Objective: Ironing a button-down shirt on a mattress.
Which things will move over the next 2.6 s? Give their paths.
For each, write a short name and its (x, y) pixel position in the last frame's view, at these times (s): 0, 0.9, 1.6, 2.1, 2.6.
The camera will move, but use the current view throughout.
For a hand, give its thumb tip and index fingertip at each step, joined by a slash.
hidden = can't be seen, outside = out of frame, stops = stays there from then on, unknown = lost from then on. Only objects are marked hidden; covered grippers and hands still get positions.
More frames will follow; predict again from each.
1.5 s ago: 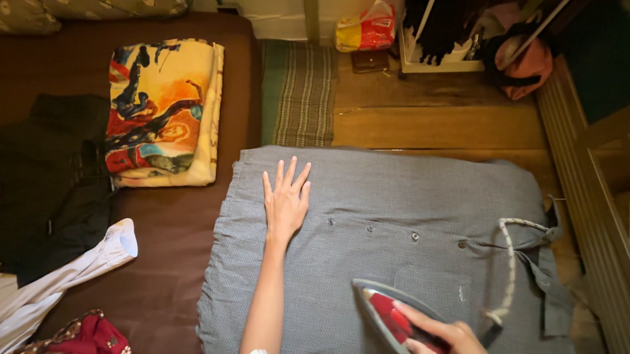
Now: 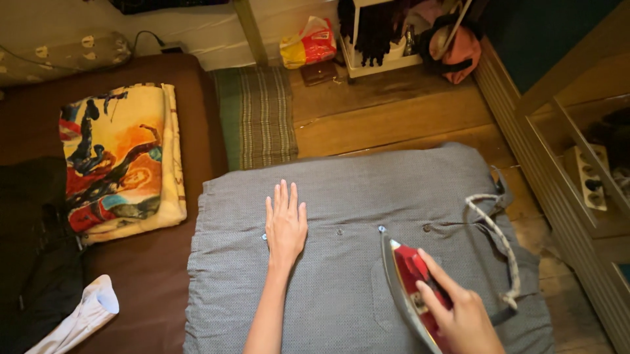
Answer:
red and gray clothes iron: (421, 295) (430, 286) (443, 309) (464, 308) (475, 294)
right hand: (419, 288)/(424, 252) (429, 278)/(433, 239) (444, 313)/(446, 269) (469, 309)/(478, 273) (487, 291)/(492, 257)

